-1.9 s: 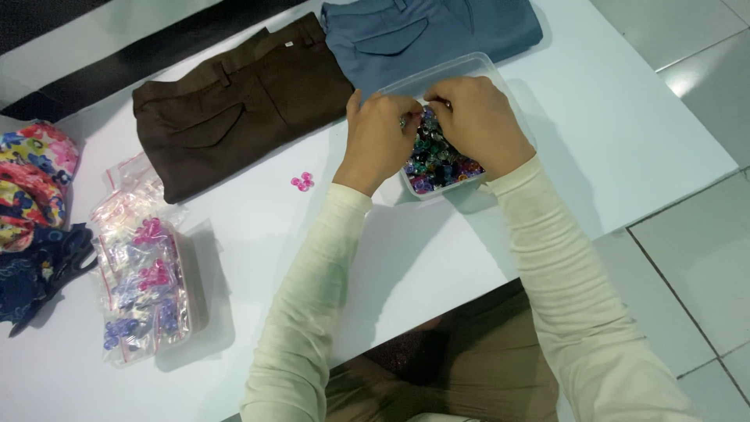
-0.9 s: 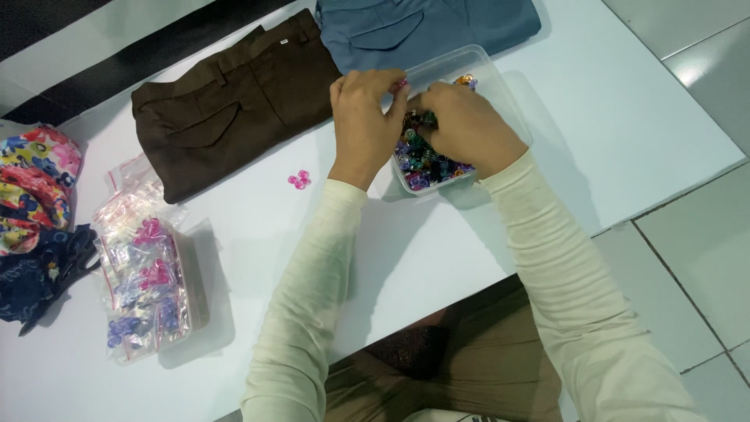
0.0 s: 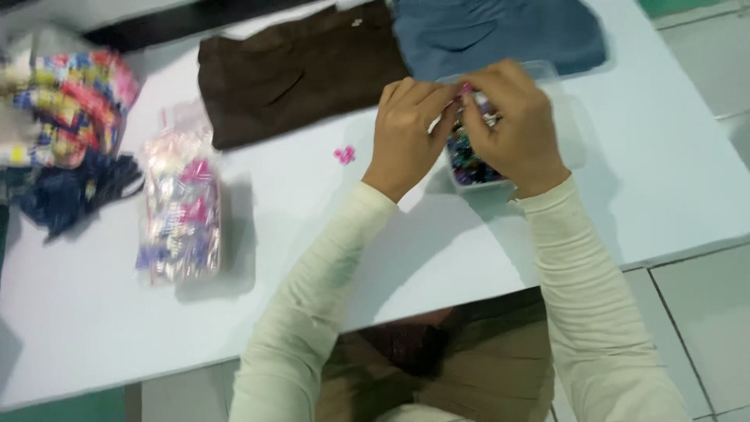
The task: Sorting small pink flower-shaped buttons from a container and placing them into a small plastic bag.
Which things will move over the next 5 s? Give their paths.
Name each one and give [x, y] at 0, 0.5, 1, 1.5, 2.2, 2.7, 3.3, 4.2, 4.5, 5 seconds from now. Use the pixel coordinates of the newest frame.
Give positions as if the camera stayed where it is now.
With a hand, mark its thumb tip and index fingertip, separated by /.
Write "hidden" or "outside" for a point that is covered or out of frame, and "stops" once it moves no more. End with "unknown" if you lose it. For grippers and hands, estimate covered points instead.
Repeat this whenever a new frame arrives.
pink flower button: [402, 131] [336, 179] [341, 170] stops
pink flower button: [466, 88] [365, 183] [354, 166] stops
left hand: [449, 101]/[460, 93] [338, 183]/[334, 177] [338, 177]/[335, 168] [327, 169]/[326, 159] [330, 168]/[329, 160] [324, 172]/[324, 163] [368, 177]/[381, 164] [424, 152]/[440, 157] [482, 132]/[471, 138] [455, 128]/[460, 130]
right hand: [471, 94]/[459, 81] [361, 185]/[365, 183] [350, 167]/[349, 162] [353, 162]/[348, 156] [356, 163]/[353, 154] [366, 175]/[363, 167] [422, 172]/[417, 161] [544, 106]/[503, 90] [565, 98]/[544, 62] [549, 105]/[519, 88]

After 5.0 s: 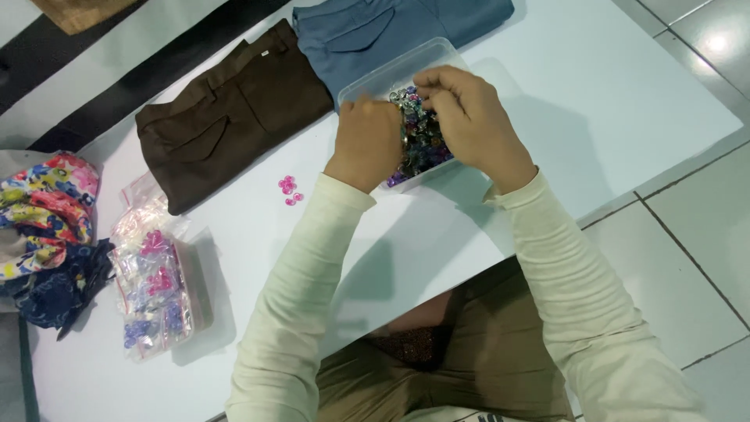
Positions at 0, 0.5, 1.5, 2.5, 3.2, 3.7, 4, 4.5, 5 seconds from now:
left hand: [383, 131]/[390, 130] [387, 131]/[402, 126] [376, 157]/[392, 154] [377, 134]/[394, 134] [380, 109]/[385, 92] [379, 115]/[387, 110] [379, 117]/[388, 110] [378, 117]/[386, 105] [372, 148]/[390, 160]
right hand: [440, 93]/[413, 82] [412, 138]/[401, 137] [427, 94]/[412, 89] [426, 108]/[419, 113] [405, 92]/[388, 71] [429, 114]/[410, 97] [427, 107]/[421, 110] [419, 98]/[402, 86] [402, 101]/[392, 96]

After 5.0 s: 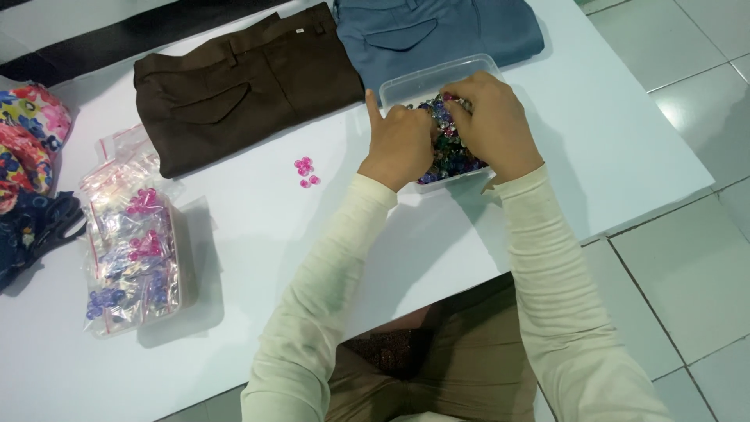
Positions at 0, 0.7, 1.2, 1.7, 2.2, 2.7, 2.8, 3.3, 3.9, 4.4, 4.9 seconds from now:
pink flower button: hidden [337, 131] [323, 166] [312, 194] [312, 190] stops
pink flower button: hidden [484, 63] [331, 195] [325, 185] [319, 189] stops
left hand: [409, 142]/[423, 157] [338, 135]/[342, 122] [305, 198]/[304, 186] [309, 199]/[301, 187] [308, 194]/[305, 186] [296, 192]/[298, 183] [298, 192]/[300, 182] [296, 184]/[296, 169] [286, 179]/[284, 166] [191, 176]/[185, 163] [114, 189]/[80, 179]
right hand: [450, 102]/[440, 95] [497, 60]/[478, 52] [326, 197]/[316, 194] [323, 187]/[319, 180] [322, 187]/[317, 183] [326, 178]/[318, 175] [327, 178]/[317, 176] [323, 174]/[308, 163] [326, 171]/[315, 149] [326, 179]/[317, 152] [321, 183]/[312, 156]

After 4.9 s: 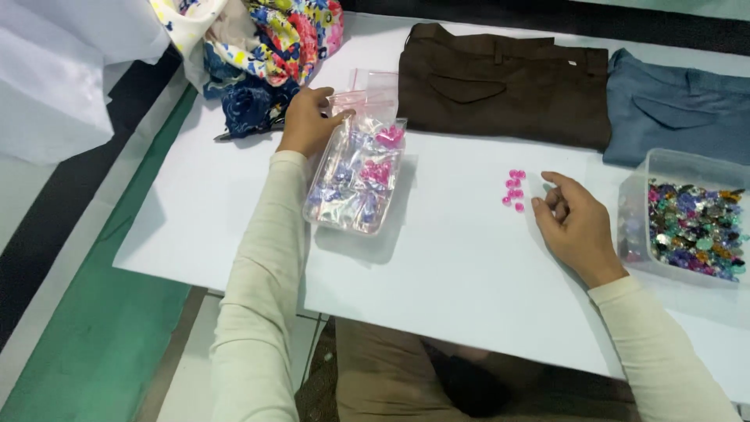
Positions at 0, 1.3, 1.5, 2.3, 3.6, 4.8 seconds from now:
small clear zip bag: [347, 103] [457, 99] [518, 139] [506, 159] [500, 164] [510, 166]
left hand: [354, 113]/[333, 92] [437, 115]/[440, 115] [515, 154]/[521, 157] [495, 157]/[506, 148] [494, 162]/[487, 183] [507, 182]/[517, 139]
right hand: [537, 203]/[542, 177] [530, 185]/[527, 180] [529, 135]/[506, 141] [509, 180]/[505, 137] [520, 167]/[510, 170] [533, 149]/[516, 176]

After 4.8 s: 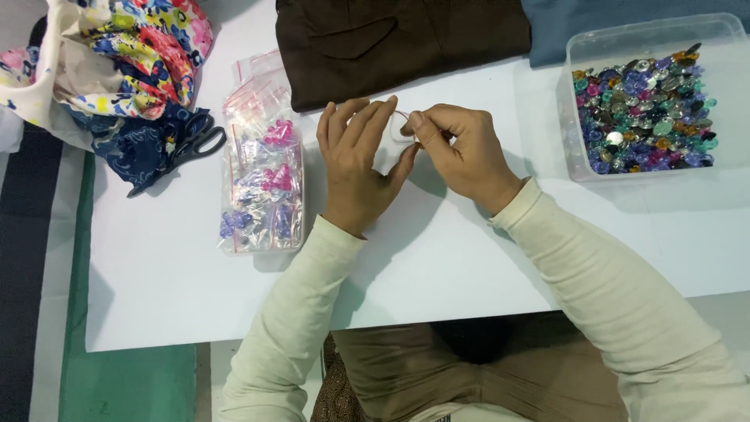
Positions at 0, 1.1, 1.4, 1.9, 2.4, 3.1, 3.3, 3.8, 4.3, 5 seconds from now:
small clear zip bag: [400, 131] [390, 140] [389, 140] [399, 139] [381, 134] [389, 138] [390, 137] [398, 139] [386, 130] [396, 140]
pink flower button: hidden [442, 142] [442, 142] [442, 142] [442, 142] [438, 141] [437, 140] [425, 110] hidden hidden
pink flower button: [431, 154] [431, 154] [431, 154] [431, 154] [431, 154] [431, 154] [431, 154] [431, 154] [433, 151] [439, 107]
pink flower button: [446, 157] [446, 157] [446, 157] [446, 157] [446, 157] [446, 157] [446, 157] [446, 157] [443, 139] [438, 107]
pink flower button: hidden [431, 120] [425, 117] [412, 112] hidden hidden hidden hidden hidden hidden
pink flower button: hidden [440, 118] [435, 120] [414, 112] hidden hidden hidden hidden hidden hidden
right hand: [410, 108]/[408, 142] [459, 116]/[428, 104] [441, 124]/[426, 124] [416, 115]/[406, 106] [447, 103]/[442, 106] [442, 149]/[424, 144] [443, 144]/[429, 141] [430, 116]/[421, 105] [436, 149]/[433, 134] [432, 115]/[429, 104]

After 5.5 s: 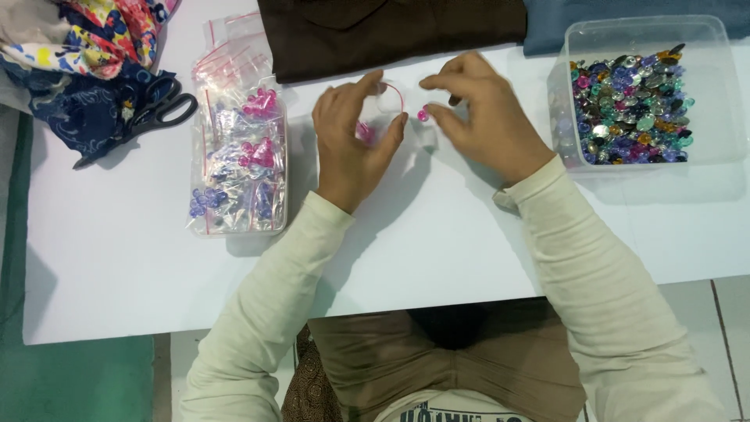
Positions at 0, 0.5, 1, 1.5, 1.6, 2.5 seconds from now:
small clear zip bag: [377, 115] [388, 117] [394, 125] [407, 142] [408, 140] [414, 123]
pink flower button: [422, 116] [433, 101] hidden hidden hidden hidden
pink flower button: [427, 109] [440, 97] hidden hidden hidden hidden
left hand: [402, 115]/[381, 77] [412, 121]/[395, 81] [418, 131]/[409, 84] [419, 137]/[425, 118] [421, 133]/[421, 119] [385, 125]/[374, 136]
right hand: [426, 109]/[418, 82] [432, 100]/[423, 96] [454, 120]/[418, 117] [425, 132]/[422, 123] [424, 125]/[425, 125] [432, 110]/[428, 105]

